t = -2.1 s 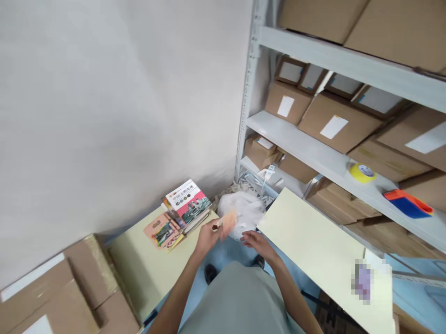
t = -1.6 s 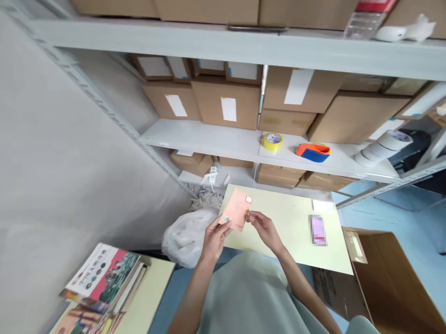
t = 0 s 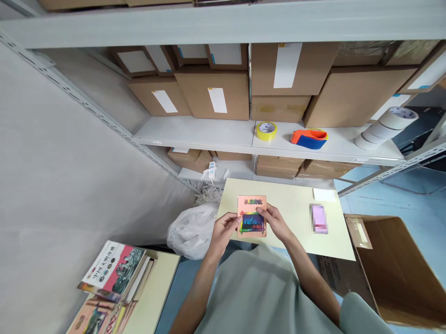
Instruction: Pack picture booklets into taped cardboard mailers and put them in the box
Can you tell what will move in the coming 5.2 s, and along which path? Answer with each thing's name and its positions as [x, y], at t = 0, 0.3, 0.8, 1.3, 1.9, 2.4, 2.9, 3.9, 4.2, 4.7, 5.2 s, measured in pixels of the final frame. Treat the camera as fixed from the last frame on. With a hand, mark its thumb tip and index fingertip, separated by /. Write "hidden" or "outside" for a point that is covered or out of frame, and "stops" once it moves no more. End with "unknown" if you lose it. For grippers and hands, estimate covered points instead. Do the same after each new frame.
small pink picture booklet: [252, 216] [245, 207] [254, 206] [250, 211] [247, 210] [250, 210] [250, 209] [241, 206] [244, 208] [250, 211] [245, 217]
left hand: [242, 217]/[240, 219] [239, 210]/[238, 211] [257, 218]/[251, 206] [241, 212]/[241, 208] [235, 212]/[237, 214] [236, 209]/[239, 207] [238, 207]/[238, 214] [235, 211]/[229, 201] [247, 216]/[240, 203] [238, 212]/[233, 204] [238, 221]/[238, 218]
right hand: [257, 207]/[250, 205] [261, 201]/[260, 196] [260, 204]/[254, 202] [259, 207]/[253, 203] [259, 210]/[254, 209] [261, 207]/[262, 199] [260, 205]/[261, 214] [253, 210]/[250, 203] [245, 219]/[243, 206] [260, 211]/[254, 210] [247, 213]/[249, 218]

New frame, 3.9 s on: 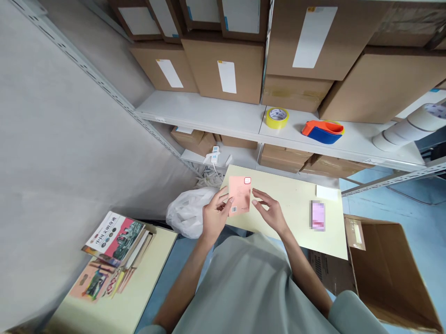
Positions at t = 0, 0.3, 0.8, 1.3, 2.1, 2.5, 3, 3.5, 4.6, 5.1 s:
small pink picture booklet: [240, 195] [243, 196] [249, 200] [243, 205] [232, 183] stops
white translucent wrapping sheet: hidden hidden hidden hidden hidden hidden [191, 195] [192, 186] [286, 187] [285, 191]
left hand: [233, 198]/[229, 188] [245, 205]/[240, 191] [236, 200]/[232, 192] [236, 209]/[236, 206] [202, 215]/[203, 206] [199, 221]/[205, 214] [188, 201]/[191, 202] [194, 199]/[185, 181] [270, 188]/[265, 192] [275, 194]/[277, 195]
right hand: [253, 200]/[249, 193] [243, 209]/[242, 194] [260, 202]/[253, 200] [246, 202]/[246, 207] [225, 208]/[229, 207] [213, 208]/[218, 208] [196, 196]/[206, 192] [194, 187]/[202, 186] [304, 186]/[309, 184] [288, 193]/[287, 188]

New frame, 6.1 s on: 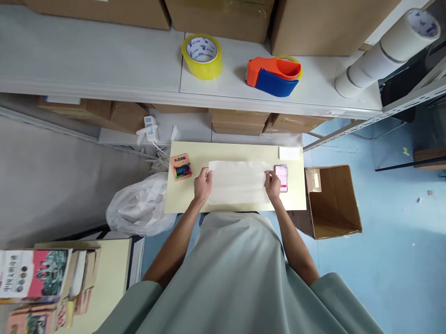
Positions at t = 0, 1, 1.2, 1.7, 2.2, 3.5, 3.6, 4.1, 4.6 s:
small pink picture booklet: [181, 167] [181, 167] [181, 167] [181, 167] [181, 167] [237, 177] stops
left hand: [211, 171]/[211, 171] [228, 179]/[225, 168] [229, 182]/[226, 169] [226, 182]/[218, 169] [187, 174]/[172, 176] [230, 186]/[229, 186] stops
right hand: [266, 171]/[263, 174] [233, 179]/[232, 169] [230, 179]/[231, 169] [238, 180]/[244, 168] [240, 182]/[248, 169] [243, 187]/[244, 189] [243, 188]/[244, 189] [243, 192]/[243, 192] [255, 182]/[257, 180]

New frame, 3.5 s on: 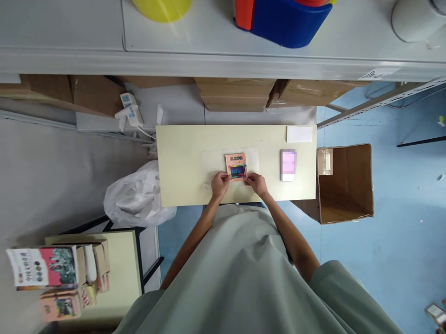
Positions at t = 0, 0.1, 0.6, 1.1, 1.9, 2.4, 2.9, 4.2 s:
small pink picture booklet: [236, 166] [236, 166] [236, 169] [236, 170] [235, 170] [230, 169] [230, 169] [225, 169]
white translucent wrapping sheet: [230, 170] [230, 170] [230, 170] [231, 169] [228, 169] [227, 168] [226, 168] [220, 166]
right hand: [244, 177]/[245, 179] [244, 178]/[245, 179] [244, 183]/[244, 183] [257, 171]/[260, 168] unknown

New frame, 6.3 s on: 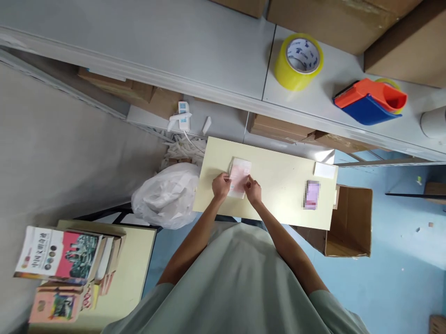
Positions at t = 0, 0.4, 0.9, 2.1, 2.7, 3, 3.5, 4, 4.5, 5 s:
small pink picture booklet: [238, 178] [222, 166] stops
white translucent wrapping sheet: [238, 177] [222, 165] stops
left hand: [230, 181]/[230, 176] [213, 172]/[212, 166] [207, 218]/[208, 212] outside outside outside outside outside outside/[190, 295] [261, 275]/[246, 236]
right hand: [246, 185]/[246, 175] [229, 180]/[229, 166] [239, 201]/[235, 191] outside outside outside outside outside [276, 318]/[272, 286] [319, 262]/[311, 240]

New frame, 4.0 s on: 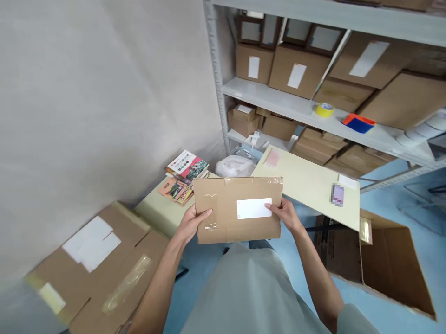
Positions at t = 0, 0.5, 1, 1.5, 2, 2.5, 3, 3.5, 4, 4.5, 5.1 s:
cardboard mailer with white label: [238, 210] [317, 163] [352, 139] [346, 123] [338, 126] [351, 136] [358, 134] [351, 131] [344, 137] [342, 140] [346, 134]
left hand: [213, 210]/[212, 202] [273, 174]/[265, 171] [305, 158]/[295, 158] [305, 148]/[302, 152] [303, 147]/[298, 147] [312, 155]/[307, 150] [313, 150]/[308, 154] [308, 148]/[305, 150] [308, 151]/[305, 157] [318, 156]/[310, 152] [316, 151]/[309, 146]
right hand: [266, 204]/[266, 201] [312, 186]/[308, 190] [338, 174]/[334, 177] [340, 166]/[340, 169] [337, 164]/[335, 168] [337, 169]/[333, 168] [348, 165]/[337, 164] [348, 166]/[335, 170] [334, 163]/[323, 168] unknown

